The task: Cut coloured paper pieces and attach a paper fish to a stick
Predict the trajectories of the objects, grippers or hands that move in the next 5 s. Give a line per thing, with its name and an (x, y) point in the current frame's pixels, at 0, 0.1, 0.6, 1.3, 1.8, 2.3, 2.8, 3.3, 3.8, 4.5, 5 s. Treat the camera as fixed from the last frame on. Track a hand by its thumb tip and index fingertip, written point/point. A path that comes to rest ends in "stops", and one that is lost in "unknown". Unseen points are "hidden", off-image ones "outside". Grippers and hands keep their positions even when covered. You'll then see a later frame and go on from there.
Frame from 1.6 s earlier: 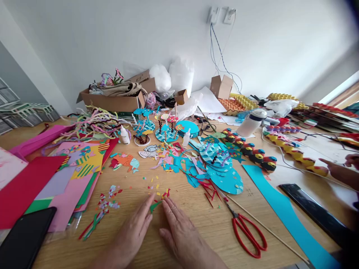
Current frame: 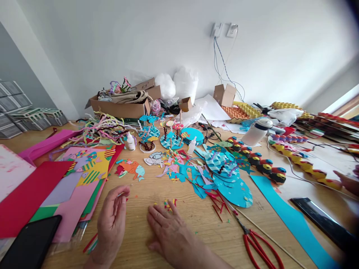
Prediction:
white paper fish cutout with black outlines: (154, 159) (154, 159) (154, 159) (158, 157) (158, 156) (157, 156) (155, 155) (149, 151) (150, 148) (144, 143) (147, 146)
bunch of small green, yellow and red paper scraps: (168, 205) (169, 205) (163, 212) (168, 210) stops
left hand: (125, 197)/(126, 188) (127, 197)/(128, 189) (130, 199)/(131, 192) (153, 162)/(157, 157) (155, 162)/(158, 155) (154, 163)/(157, 154) (157, 157)/(156, 156) (152, 153)/(152, 151) (149, 155)/(151, 155) (145, 145)/(144, 142) (146, 148)/(145, 144)
right hand: (145, 247)/(145, 215) (146, 244)/(146, 213) (159, 234)/(157, 210) (181, 201)/(173, 201) (182, 199)/(175, 200) (181, 199)/(176, 201) (181, 199)/(177, 203) (181, 200)/(177, 206) (182, 200)/(178, 207) (182, 199)/(178, 206) (183, 198)/(178, 204)

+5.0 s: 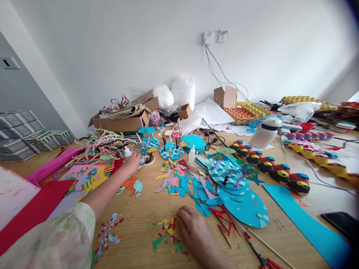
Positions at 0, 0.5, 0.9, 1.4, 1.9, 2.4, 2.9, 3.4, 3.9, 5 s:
bunch of small green, yellow and red paper scraps: (167, 232) (167, 232) (167, 232) (168, 234) (166, 228) (166, 229) (169, 233) (171, 238) hidden (170, 241)
left hand: (144, 162)/(144, 157) (123, 190)/(133, 187) (127, 202)/(141, 193) outside/(155, 255) (136, 229)/(148, 217) (131, 225)/(139, 219) (133, 228)/(142, 224) (135, 230)/(144, 226) (133, 229)/(142, 225) (135, 231)/(143, 228)
right hand: (182, 218)/(176, 225) (186, 215)/(179, 218) (188, 217)/(181, 217) outside/(184, 259) (172, 248)/(169, 218) (164, 247)/(165, 221) (145, 260)/(147, 223) (177, 253)/(179, 222) (148, 263)/(151, 226) outside/(184, 251)

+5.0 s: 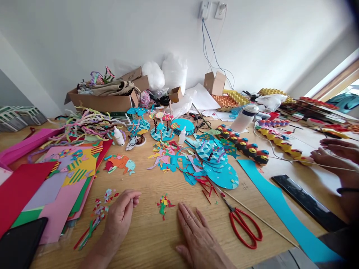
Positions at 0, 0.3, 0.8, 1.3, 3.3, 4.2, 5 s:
right hand: (179, 247)/(175, 210) (166, 232)/(161, 203) (161, 215)/(155, 197) (160, 207)/(158, 201) (164, 150)/(159, 148) (161, 204)/(161, 204) (163, 166)/(161, 168)

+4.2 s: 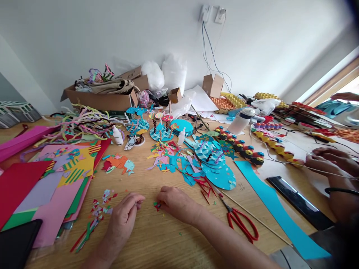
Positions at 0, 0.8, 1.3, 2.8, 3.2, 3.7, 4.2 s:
right hand: (161, 205)/(160, 205) (163, 167)/(161, 169) (161, 147)/(159, 147) (200, 228)/(191, 209) (215, 222)/(206, 204) (199, 233)/(192, 213) (180, 238)/(176, 208)

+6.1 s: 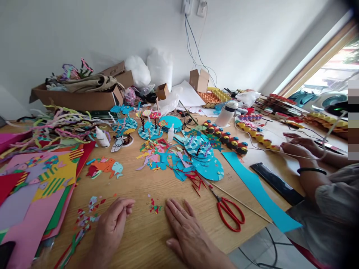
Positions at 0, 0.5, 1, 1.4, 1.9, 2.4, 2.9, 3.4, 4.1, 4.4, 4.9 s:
right hand: (168, 243)/(164, 206) (164, 246)/(157, 212) (148, 234)/(142, 203) (150, 228)/(145, 197) (170, 226)/(165, 205) (168, 238)/(166, 209) (162, 221)/(159, 200) (154, 208)/(151, 209) (160, 213)/(156, 203) (161, 209)/(158, 206) (160, 207)/(157, 210)

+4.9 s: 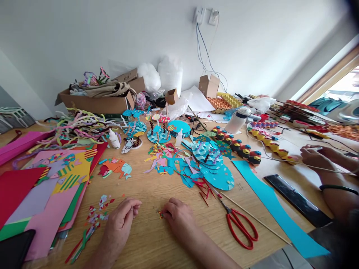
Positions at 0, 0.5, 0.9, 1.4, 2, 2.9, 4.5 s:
bunch of small green, yellow and red paper scraps: (162, 214) (164, 165) (157, 148) (155, 150) hidden hidden hidden
right hand: (166, 212)/(163, 215) (165, 167)/(164, 168) (156, 152)/(157, 148) (158, 155)/(156, 155) (166, 222)/(157, 216) (167, 218)/(165, 217) (176, 176)/(174, 179)

